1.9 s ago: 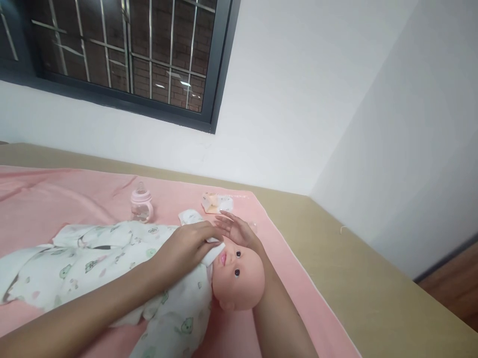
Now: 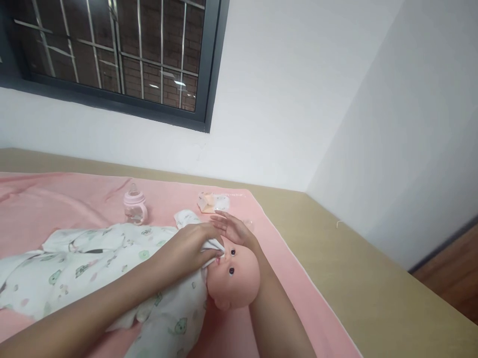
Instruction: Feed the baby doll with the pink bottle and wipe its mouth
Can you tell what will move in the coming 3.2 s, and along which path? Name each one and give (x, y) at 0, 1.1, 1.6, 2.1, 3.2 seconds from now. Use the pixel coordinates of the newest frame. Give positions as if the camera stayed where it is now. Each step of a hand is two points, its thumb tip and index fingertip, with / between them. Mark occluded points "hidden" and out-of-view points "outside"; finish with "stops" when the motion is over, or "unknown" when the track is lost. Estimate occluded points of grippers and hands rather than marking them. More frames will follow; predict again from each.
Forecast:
left hand: (213, 250)/(222, 253) (207, 259)/(213, 261) (206, 253)/(212, 255) (207, 248)/(214, 251) (213, 249)/(222, 254)

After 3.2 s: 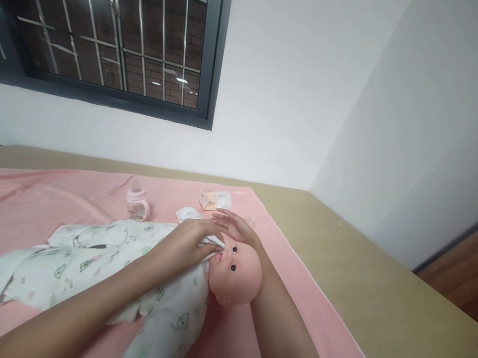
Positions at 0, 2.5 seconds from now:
left hand: (215, 246)/(223, 251) (209, 253)/(214, 255)

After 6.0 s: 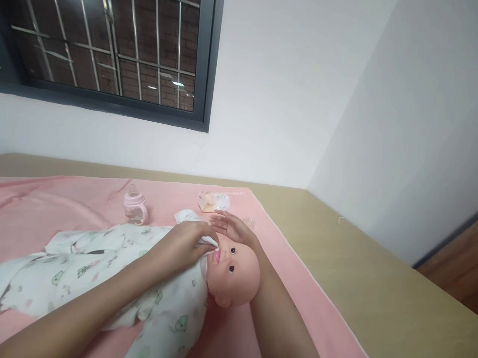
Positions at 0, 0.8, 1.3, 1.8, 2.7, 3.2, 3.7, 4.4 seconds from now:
white wipe: (208, 242) (210, 241) (213, 246) (199, 228) (214, 201) (194, 199) stops
left hand: (209, 245)/(218, 250) (212, 245)/(219, 250) (215, 251)/(221, 257) (209, 234)/(212, 226) (152, 180)/(150, 172) (130, 175)/(130, 176) (131, 195)/(125, 182) (138, 215)/(140, 201)
right hand: (223, 216)/(217, 214) (223, 216)/(217, 212) (222, 215)/(216, 213) (228, 211)/(222, 209) (233, 204)/(232, 200) (212, 211)/(213, 194) (239, 208)/(236, 203) (246, 224)/(249, 211)

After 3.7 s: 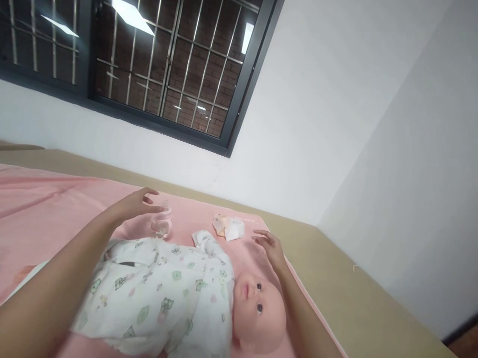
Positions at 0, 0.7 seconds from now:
left hand: (165, 210)/(157, 195) (164, 229)/(165, 215)
right hand: (258, 239)/(254, 232) (260, 256)/(263, 242)

